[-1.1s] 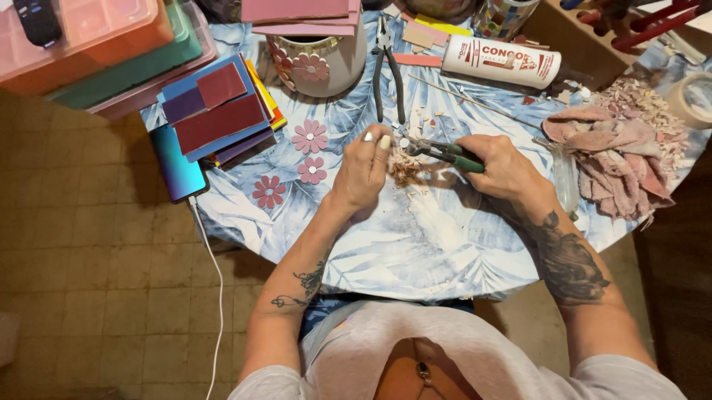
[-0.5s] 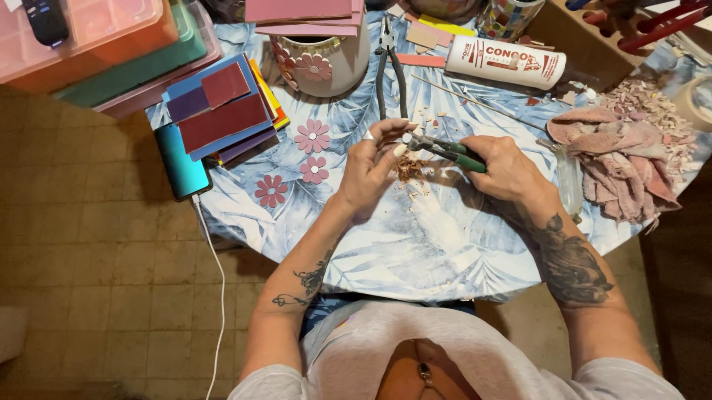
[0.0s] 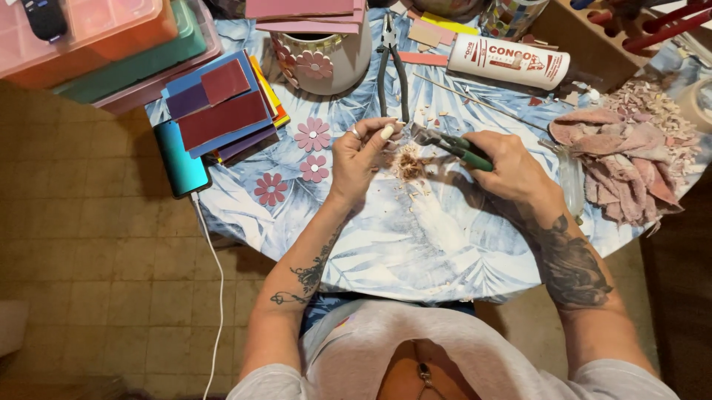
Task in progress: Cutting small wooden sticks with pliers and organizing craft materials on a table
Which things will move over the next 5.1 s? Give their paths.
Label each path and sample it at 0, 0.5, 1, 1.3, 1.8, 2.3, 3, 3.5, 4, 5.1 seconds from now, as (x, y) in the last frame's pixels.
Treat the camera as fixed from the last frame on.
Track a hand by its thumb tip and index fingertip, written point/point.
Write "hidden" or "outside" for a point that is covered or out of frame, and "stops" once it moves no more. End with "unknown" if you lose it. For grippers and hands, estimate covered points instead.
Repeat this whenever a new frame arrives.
green-handled cutting pliers: (451, 144) (449, 144) (447, 151) (448, 152) (445, 156) stops
small pinkish craft piece: (398, 129) (399, 130) (406, 141) (408, 143) (404, 147) (402, 146) (401, 148) (402, 149) stops
left hand: (388, 129)/(392, 120) (389, 132)/(392, 122) (398, 140)/(404, 131) (399, 143)/(407, 135) (397, 145)/(399, 153) (394, 143)/(396, 160) (392, 145)/(397, 164) (395, 146)/(398, 160) (395, 147)/(398, 163) (393, 149)/(393, 164)

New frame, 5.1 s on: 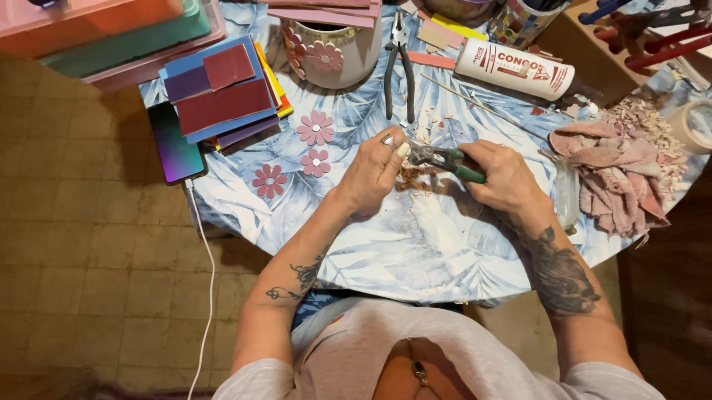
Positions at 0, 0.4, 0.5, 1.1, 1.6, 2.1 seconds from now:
small pinkish craft piece: (408, 150) (409, 150) (409, 150) (408, 155) (407, 164) (406, 164)

